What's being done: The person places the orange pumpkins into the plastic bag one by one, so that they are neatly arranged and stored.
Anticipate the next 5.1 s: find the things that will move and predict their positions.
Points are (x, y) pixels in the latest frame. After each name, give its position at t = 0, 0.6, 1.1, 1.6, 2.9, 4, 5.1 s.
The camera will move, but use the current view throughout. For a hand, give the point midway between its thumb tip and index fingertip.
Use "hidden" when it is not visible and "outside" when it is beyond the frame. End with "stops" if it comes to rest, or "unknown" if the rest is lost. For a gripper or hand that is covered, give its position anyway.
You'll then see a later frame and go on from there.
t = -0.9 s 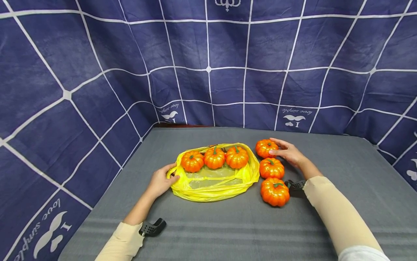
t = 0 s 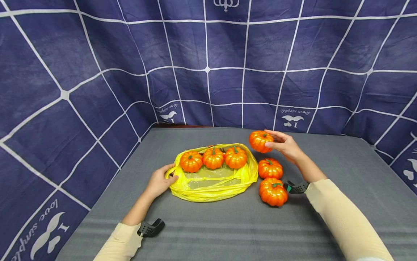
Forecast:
small orange pumpkin: (261, 141) (249, 145) (232, 152) (213, 161) (191, 177) (191, 180) (191, 181)
right hand: (264, 138) (253, 143) (234, 148) (213, 157) (188, 176) (188, 181) (202, 158)

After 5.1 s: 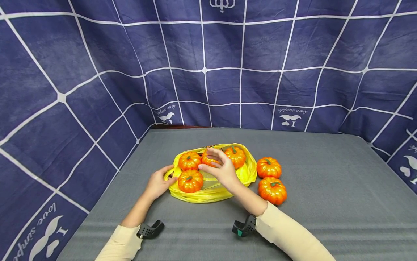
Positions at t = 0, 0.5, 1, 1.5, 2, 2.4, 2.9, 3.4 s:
right hand: (201, 159) (229, 148) (260, 151) (276, 157) (272, 166) (271, 166) (273, 164) (272, 158)

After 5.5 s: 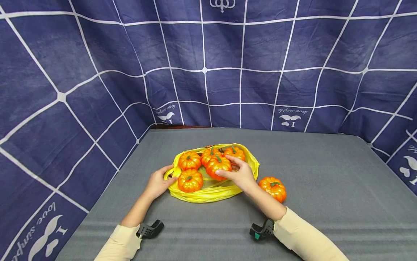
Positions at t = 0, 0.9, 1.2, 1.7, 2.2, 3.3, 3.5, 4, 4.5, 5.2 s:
small orange pumpkin: (218, 167) (214, 175) stops
right hand: (219, 165) (213, 173) (213, 175) (213, 175) (213, 172) (246, 156) (255, 158) (272, 171) (272, 182) (270, 189)

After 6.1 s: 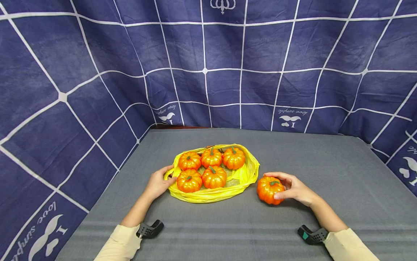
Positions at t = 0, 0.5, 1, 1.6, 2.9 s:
small orange pumpkin: (270, 190) (264, 181) (250, 171) (240, 168) (237, 174)
right hand: (269, 188) (263, 178) (250, 167) (238, 163) (234, 170)

